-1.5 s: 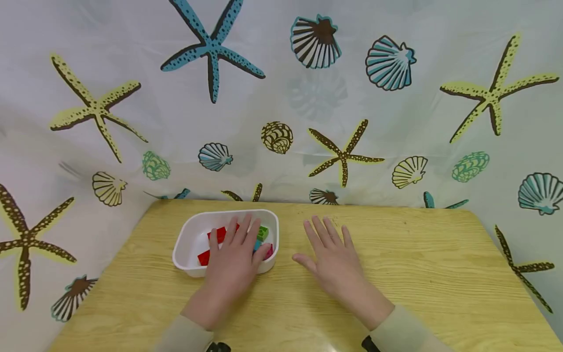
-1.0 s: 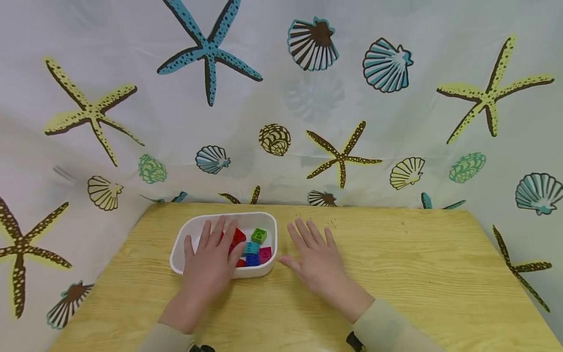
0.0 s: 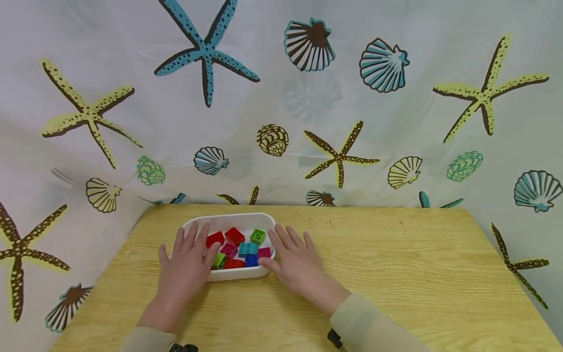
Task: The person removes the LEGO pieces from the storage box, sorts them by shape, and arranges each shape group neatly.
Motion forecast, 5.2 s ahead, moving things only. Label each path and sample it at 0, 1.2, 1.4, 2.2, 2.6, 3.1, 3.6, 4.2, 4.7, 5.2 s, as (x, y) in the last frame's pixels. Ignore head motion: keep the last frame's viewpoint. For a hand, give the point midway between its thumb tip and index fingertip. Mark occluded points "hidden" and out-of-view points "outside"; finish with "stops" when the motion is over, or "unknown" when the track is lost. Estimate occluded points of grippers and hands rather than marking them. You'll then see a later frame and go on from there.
white plastic storage box: (226, 246) (232, 248) (238, 248) (260, 253) (278, 255) (285, 256) stops
red LEGO brick: (235, 236) (239, 237) (245, 239) (266, 242) (282, 244) (288, 244) stops
red LEGO brick: (215, 240) (219, 241) (225, 242) (246, 245) (262, 246) (268, 247) stops
red LEGO brick: (234, 264) (239, 264) (245, 265) (267, 271) (284, 273) (291, 275) stops

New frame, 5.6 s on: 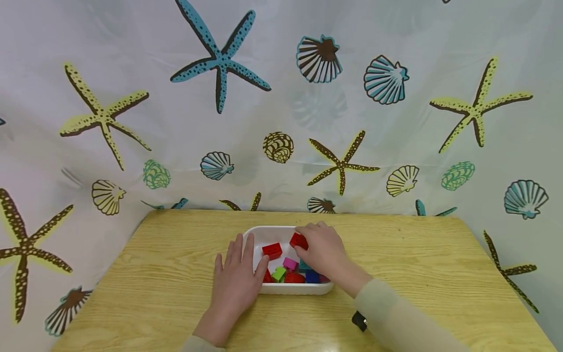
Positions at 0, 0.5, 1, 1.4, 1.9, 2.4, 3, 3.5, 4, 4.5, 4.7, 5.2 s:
red LEGO brick: (299, 241) (324, 231) (347, 229) (361, 232) (361, 243) (359, 247) stops
right hand: (279, 233) (301, 220) (325, 223) (339, 226) (339, 236) (338, 241) (338, 242) (338, 242) (338, 241) (338, 240) (337, 239) (314, 222)

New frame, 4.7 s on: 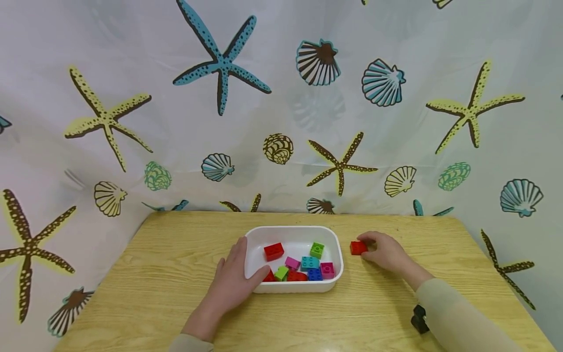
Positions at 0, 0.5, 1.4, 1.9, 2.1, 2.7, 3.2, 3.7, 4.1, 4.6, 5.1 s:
red LEGO brick: (274, 251) (274, 251) (274, 251) (274, 251) (274, 251) (275, 252) (275, 251) (278, 247) (285, 241) (305, 234) (328, 224)
right hand: (337, 239) (314, 222) (264, 237) (259, 240) (256, 241) (255, 244) (256, 244) (259, 240) (265, 236) (283, 229) (304, 218)

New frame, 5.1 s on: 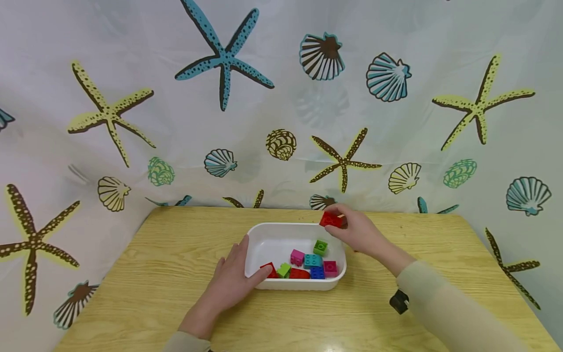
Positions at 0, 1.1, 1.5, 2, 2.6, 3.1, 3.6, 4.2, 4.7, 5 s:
red LEGO brick: (331, 221) (372, 221) (378, 220) (381, 224) (387, 234) (386, 244) stops
right hand: (307, 215) (339, 214) (344, 214) (353, 214) (358, 225) (358, 236) (357, 238) (356, 233) (334, 224) (315, 226)

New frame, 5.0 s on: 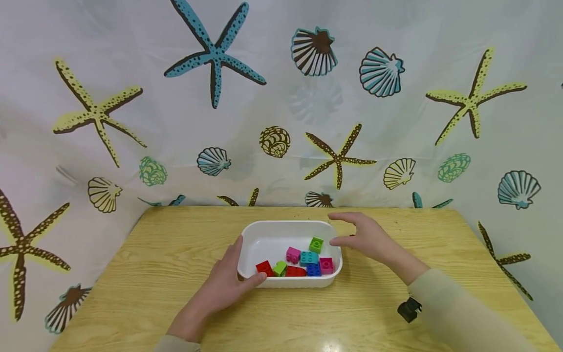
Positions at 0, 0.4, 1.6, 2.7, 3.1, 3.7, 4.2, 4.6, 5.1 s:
red LEGO brick: (296, 272) (296, 272) (296, 272) (293, 267) (294, 260) (294, 259) (297, 250) (303, 244) (327, 236)
right hand: (310, 224) (293, 235) (278, 254) (280, 259) (279, 253) (278, 252) (281, 244) (287, 240) (309, 230)

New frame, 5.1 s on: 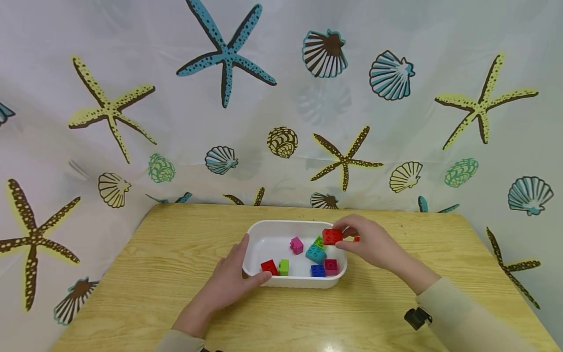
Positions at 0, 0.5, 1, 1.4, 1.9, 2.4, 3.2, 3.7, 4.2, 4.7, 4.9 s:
red LEGO brick: (333, 237) (364, 233) (394, 235) (404, 238) (411, 244) stops
right hand: (315, 231) (344, 228) (369, 230) (378, 232) (385, 237) (385, 239) (384, 238) (376, 227) (344, 218) (308, 220) (296, 223)

